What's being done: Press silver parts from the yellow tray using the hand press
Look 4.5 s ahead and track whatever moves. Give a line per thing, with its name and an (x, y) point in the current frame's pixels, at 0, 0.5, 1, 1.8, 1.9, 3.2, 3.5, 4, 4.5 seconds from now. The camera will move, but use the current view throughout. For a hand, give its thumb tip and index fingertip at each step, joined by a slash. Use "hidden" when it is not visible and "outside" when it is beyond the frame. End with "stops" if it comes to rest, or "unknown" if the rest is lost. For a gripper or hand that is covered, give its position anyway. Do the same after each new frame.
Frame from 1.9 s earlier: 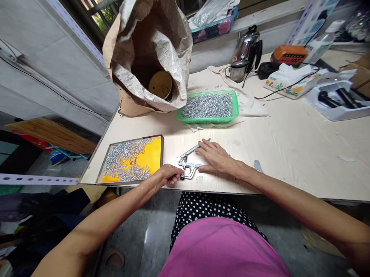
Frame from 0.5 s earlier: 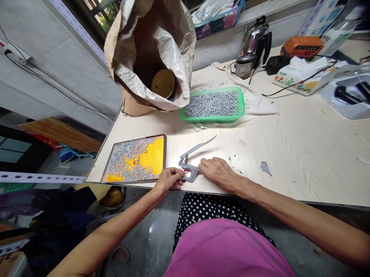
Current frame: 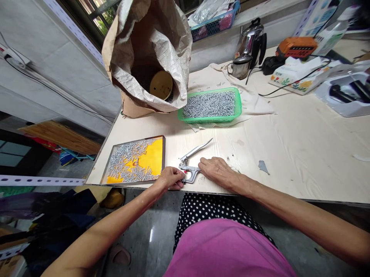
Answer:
silver hand press pliers: (193, 166) (194, 166) (194, 167) (201, 162) (203, 161) (193, 161) (193, 165) (196, 164) (189, 172)
left hand: (187, 175)/(185, 178) (190, 176)/(185, 180) (190, 176)/(185, 180) (201, 170)/(201, 156) (200, 169)/(201, 155) (216, 179)/(214, 164) (224, 192)/(220, 172) (222, 192)/(220, 175) (168, 168)/(170, 165)
right hand: (203, 168)/(203, 171) (205, 176)/(198, 153) (205, 171)/(198, 150) (206, 170)/(198, 151) (209, 171)/(202, 151) (210, 155)/(208, 148) (204, 147)/(205, 146) (184, 175)/(186, 177) (189, 113)/(188, 109)

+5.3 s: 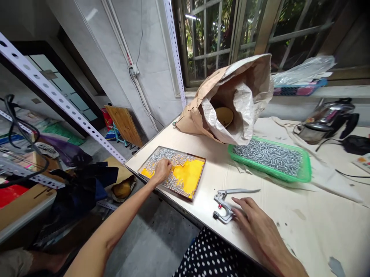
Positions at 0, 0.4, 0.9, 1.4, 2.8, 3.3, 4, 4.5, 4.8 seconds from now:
silver hand press pliers: (228, 205) (229, 204) (229, 204) (229, 204) (232, 202) (232, 203) (230, 204) (240, 205) (245, 207)
small silver part: hidden (191, 176) (185, 178) (191, 180) (222, 204) (221, 206) (220, 208) hidden hidden
left hand: (170, 165)/(172, 167) (191, 177)/(189, 179) (185, 177)/(184, 181) (191, 180)/(190, 184) (225, 208)/(217, 209) (228, 213)/(218, 210) (226, 212)/(217, 211) (241, 220)/(245, 202) (245, 219)/(252, 200)
right hand: (235, 206)/(230, 198) (191, 176)/(194, 178) (185, 173)/(188, 180) (190, 184)/(187, 177) (257, 219)/(251, 223) (252, 220)/(251, 217) (246, 221)/(245, 196) (248, 220)/(248, 204) (253, 227)/(254, 203)

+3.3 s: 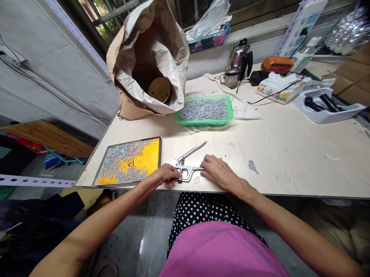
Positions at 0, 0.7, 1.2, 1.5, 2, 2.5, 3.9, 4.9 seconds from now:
silver hand press pliers: (190, 165) (190, 167) (196, 164) (200, 163) (203, 162) (191, 163) (188, 172) (190, 168)
small silver part: (180, 173) (181, 175) hidden hidden hidden hidden (178, 107) hidden
left hand: (187, 176)/(179, 178) (185, 176)/(180, 179) (197, 175)/(196, 160) (200, 172)/(201, 156) (203, 166)/(200, 163) (210, 176)/(208, 162) (149, 164)/(153, 163) (177, 173)/(176, 176)
right hand: (204, 171)/(203, 168) (202, 173)/(197, 155) (202, 172)/(199, 160) (206, 175)/(204, 157) (207, 164)/(208, 163) (205, 157)/(205, 152) (179, 110)/(178, 110) (199, 170)/(200, 172)

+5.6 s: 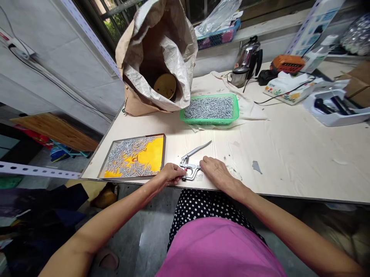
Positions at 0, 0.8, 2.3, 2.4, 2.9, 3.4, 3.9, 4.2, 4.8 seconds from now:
silver hand press pliers: (194, 165) (195, 165) (207, 162) (207, 162) (197, 159) (192, 165) (192, 166) (189, 167) (189, 167)
left hand: (192, 172)/(182, 176) (192, 175)/(184, 177) (208, 167)/(207, 161) (208, 165)/(206, 162) (210, 169)/(210, 157) (222, 185)/(219, 169) (221, 188)/(218, 171) (170, 160)/(172, 156) (144, 151)/(145, 153)
right hand: (203, 167)/(202, 169) (203, 171)/(201, 158) (212, 166)/(212, 162) (211, 164)/(212, 163) (210, 158)/(208, 150) (195, 158)/(194, 158) (174, 160)/(172, 163) (197, 107)/(198, 104) (206, 170)/(202, 162)

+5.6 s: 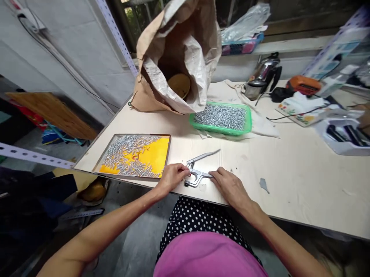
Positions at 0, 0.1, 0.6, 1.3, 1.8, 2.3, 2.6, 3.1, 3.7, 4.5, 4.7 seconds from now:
silver hand press pliers: (199, 172) (200, 171) (201, 171) (201, 170) (201, 170) (202, 171) (210, 170) (213, 169) (204, 164) (196, 167) (196, 168)
left hand: (188, 171)/(188, 173) (190, 173)/(189, 175) (190, 174)/(187, 181) (191, 177)/(187, 180) (189, 177)/(187, 181) (189, 175)/(186, 180) (209, 178)/(212, 165) (213, 174)/(210, 168) (217, 177)/(219, 166) (224, 197)/(224, 177) (226, 199)/(224, 178)
right hand: (213, 177)/(210, 176) (213, 177)/(210, 176) (215, 177)/(214, 178) (214, 178)/(212, 175) (211, 178)/(209, 155) (212, 178)/(214, 167) (213, 178)/(213, 166) (217, 173)/(218, 169) (216, 165)/(214, 156) (189, 176)/(187, 179) (189, 177)/(188, 183)

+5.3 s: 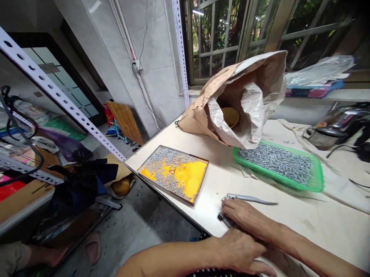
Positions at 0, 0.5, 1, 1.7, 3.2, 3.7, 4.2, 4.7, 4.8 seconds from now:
silver hand press pliers: (238, 209) (235, 205) (240, 209) (240, 212) (242, 212) (243, 211) (245, 214) (247, 216) (247, 216)
small silver part: hidden hidden (228, 205) (279, 157) hidden hidden hidden hidden hidden
small silver part: hidden hidden hidden hidden (228, 204) (229, 209) (232, 215) (234, 218) (234, 219)
left hand: outside/(264, 253) (254, 239)/(255, 236) (227, 207)/(222, 205) (274, 170)/(272, 167) (226, 204)/(225, 206) (233, 212)/(228, 215) (234, 219)/(229, 222) (238, 223)/(230, 222) (238, 223)/(230, 222)
right hand: (227, 211)/(225, 217) (240, 203)/(232, 193) (252, 226)/(245, 216) (256, 226)/(246, 216) (251, 222)/(246, 215) (252, 222)/(247, 216) (257, 226)/(252, 221) stops

